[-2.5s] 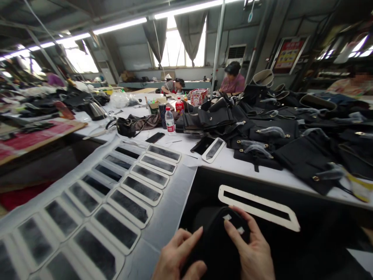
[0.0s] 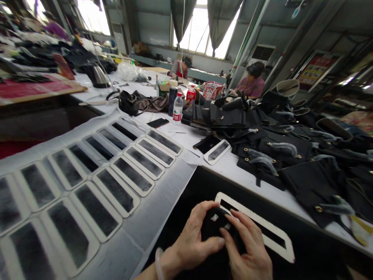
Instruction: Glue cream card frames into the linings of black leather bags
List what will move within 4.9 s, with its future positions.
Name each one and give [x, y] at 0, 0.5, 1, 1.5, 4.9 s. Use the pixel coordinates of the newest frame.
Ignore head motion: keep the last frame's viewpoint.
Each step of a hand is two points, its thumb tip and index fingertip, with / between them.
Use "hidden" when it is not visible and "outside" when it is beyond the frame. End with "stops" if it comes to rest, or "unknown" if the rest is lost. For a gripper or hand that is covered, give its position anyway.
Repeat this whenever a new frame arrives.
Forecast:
black leather bag with metal base studs: [218, 237] [218, 242] [222, 242] [222, 242] [229, 261]
left hand: [220, 245]/[218, 206] [219, 248]/[225, 215] [221, 249]/[226, 221] [222, 248]/[222, 224] [239, 221]/[250, 221]
right hand: [227, 230]/[228, 216] [229, 237]/[222, 236] [233, 230]/[231, 219] [231, 225]/[229, 232] [221, 269]/[224, 250]

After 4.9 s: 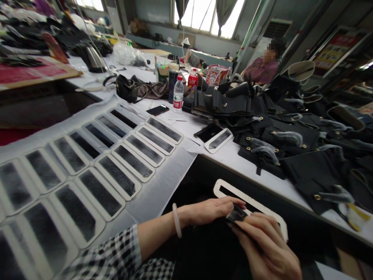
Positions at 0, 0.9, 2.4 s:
black leather bag with metal base studs: [224, 241] [222, 237] [223, 231]
left hand: [236, 206]/[247, 206] [236, 236]/[240, 207] [230, 206]/[228, 208]
right hand: [216, 248]/[220, 231] [233, 213]/[235, 214] [239, 217]/[235, 226]

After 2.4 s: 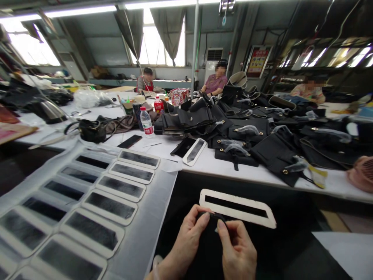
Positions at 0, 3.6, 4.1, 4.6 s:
left hand: [210, 215]/[210, 218] outside [202, 250]/[207, 240] [160, 198]/[162, 196]

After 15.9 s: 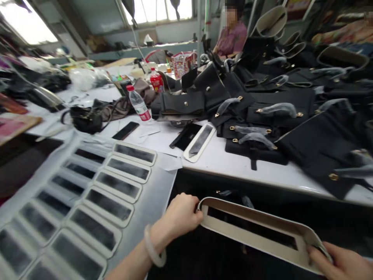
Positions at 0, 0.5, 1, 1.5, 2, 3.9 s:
black leather bag with cream lining: [256, 229] [259, 225] [252, 225] [250, 218] [247, 219] [245, 218]
left hand: [197, 211]/[197, 218] [196, 208]/[194, 215] [193, 209]/[192, 216] [193, 204]/[192, 213] [194, 204]/[194, 216] [199, 211]/[196, 225]

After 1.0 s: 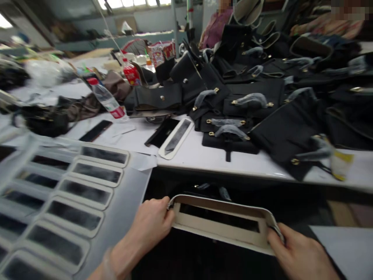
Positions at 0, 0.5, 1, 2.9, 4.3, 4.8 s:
black leather bag with cream lining: [221, 220] [218, 214] [217, 214] [216, 213] [178, 216] [178, 216]
left hand: [168, 210]/[167, 217] [170, 203]/[168, 213] [170, 203]/[170, 216] [175, 211]/[171, 225] [149, 206]/[153, 201] [168, 149]/[167, 139]
right hand: [271, 233]/[280, 247] [277, 232]/[283, 249] [272, 232]/[273, 244] [272, 236]/[267, 241] unknown

